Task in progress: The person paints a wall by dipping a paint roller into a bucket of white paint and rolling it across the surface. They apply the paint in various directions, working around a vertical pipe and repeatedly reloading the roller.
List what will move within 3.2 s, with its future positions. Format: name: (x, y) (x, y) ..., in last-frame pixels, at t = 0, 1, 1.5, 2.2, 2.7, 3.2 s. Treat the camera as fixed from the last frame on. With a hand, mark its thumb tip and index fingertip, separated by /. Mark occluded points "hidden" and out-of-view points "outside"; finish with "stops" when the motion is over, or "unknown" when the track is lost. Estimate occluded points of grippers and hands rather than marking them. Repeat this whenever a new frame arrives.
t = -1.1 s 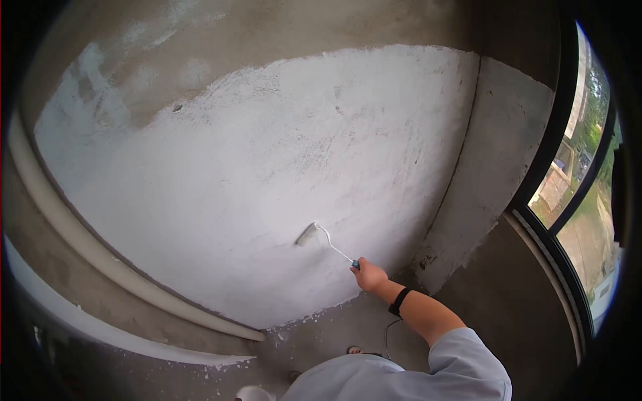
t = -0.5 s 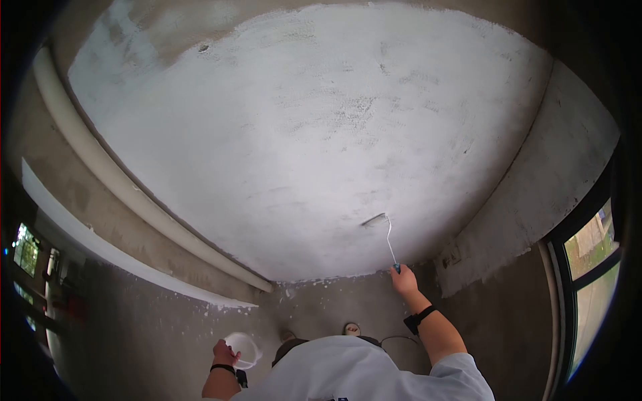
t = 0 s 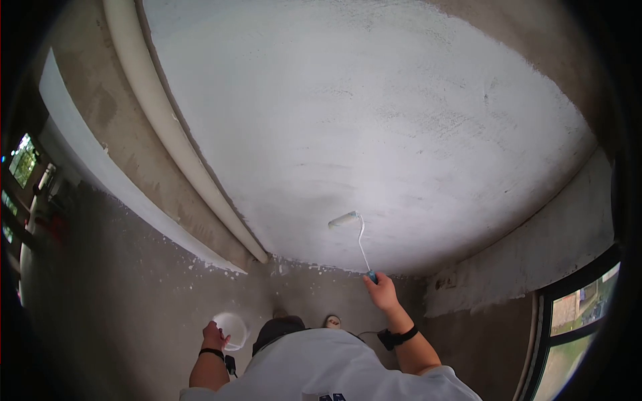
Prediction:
small paint roller with blue handle: (360, 239) (327, 198) (321, 221) (318, 211) (344, 175) (317, 196)
small white paint bucket: (229, 331) (216, 337) (222, 333) (227, 346) (221, 334) (218, 321)
left hand: (215, 323)/(219, 324) (206, 332)/(212, 334) (209, 326)/(214, 329) (221, 338)/(222, 337) (212, 327)/(217, 327) (213, 318)/(216, 317)
right hand: (367, 277)/(371, 282) (307, 233)/(310, 246) (313, 255)/(317, 262) (324, 238)/(326, 244) (361, 217)/(356, 219) (332, 215)/(334, 219)

